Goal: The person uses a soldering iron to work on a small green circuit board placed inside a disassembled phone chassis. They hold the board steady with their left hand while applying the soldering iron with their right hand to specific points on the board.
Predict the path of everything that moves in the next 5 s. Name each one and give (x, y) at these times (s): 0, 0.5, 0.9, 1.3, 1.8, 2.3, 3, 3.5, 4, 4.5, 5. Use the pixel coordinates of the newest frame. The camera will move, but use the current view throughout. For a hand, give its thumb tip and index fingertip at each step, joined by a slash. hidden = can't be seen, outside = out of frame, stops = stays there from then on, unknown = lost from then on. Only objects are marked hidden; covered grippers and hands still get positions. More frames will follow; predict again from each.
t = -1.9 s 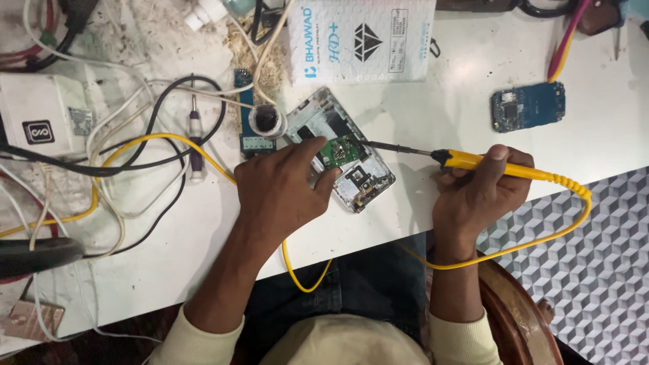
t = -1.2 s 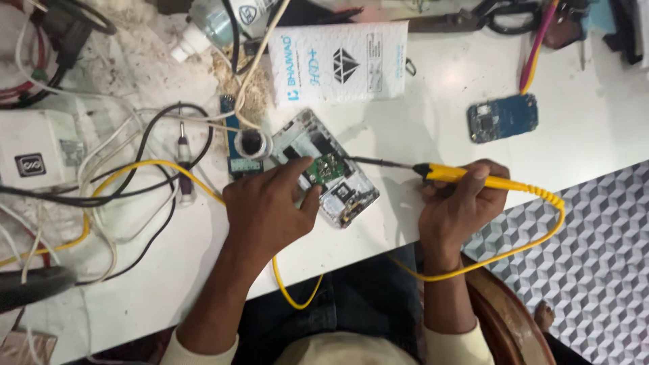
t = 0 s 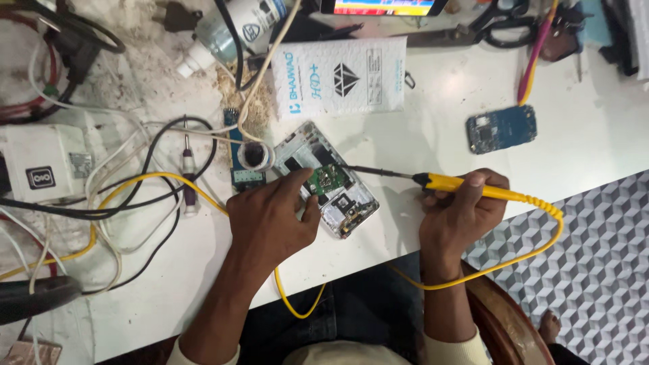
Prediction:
right hand: (481, 175)/(470, 179) (486, 181)/(468, 182) (491, 187)/(469, 186) (492, 192)/(466, 183) (498, 196)/(469, 182) stops

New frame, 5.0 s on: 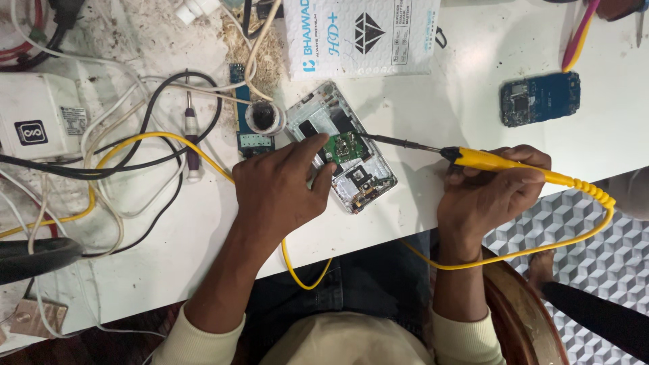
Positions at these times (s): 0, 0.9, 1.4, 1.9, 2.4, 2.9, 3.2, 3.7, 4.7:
right hand: (545, 178)/(509, 160) (545, 180)/(511, 162) (546, 183)/(509, 163) (543, 184)/(509, 165) (539, 185)/(510, 162) (523, 182)/(502, 167) (530, 184)/(509, 169) (517, 164)/(505, 163) (515, 161)/(500, 164)

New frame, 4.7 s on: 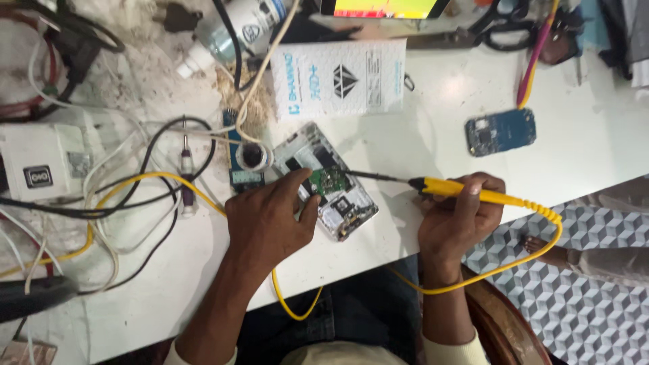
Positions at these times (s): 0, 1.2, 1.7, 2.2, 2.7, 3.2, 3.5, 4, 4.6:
right hand: (476, 183)/(466, 187) (466, 186)/(470, 185) (465, 179)/(464, 182) stops

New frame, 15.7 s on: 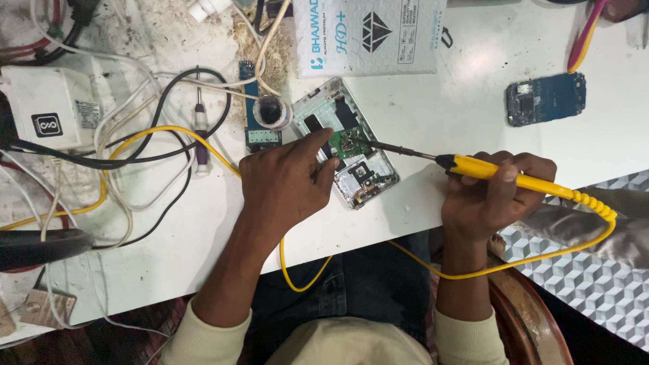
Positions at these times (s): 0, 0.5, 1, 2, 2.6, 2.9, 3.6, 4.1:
right hand: (512, 163)/(509, 169) (510, 163)/(511, 171) (519, 161)/(516, 167) (520, 163)/(514, 171) (524, 165)/(515, 172) (528, 159)/(512, 170) (522, 166)/(521, 168) (520, 167)/(519, 171)

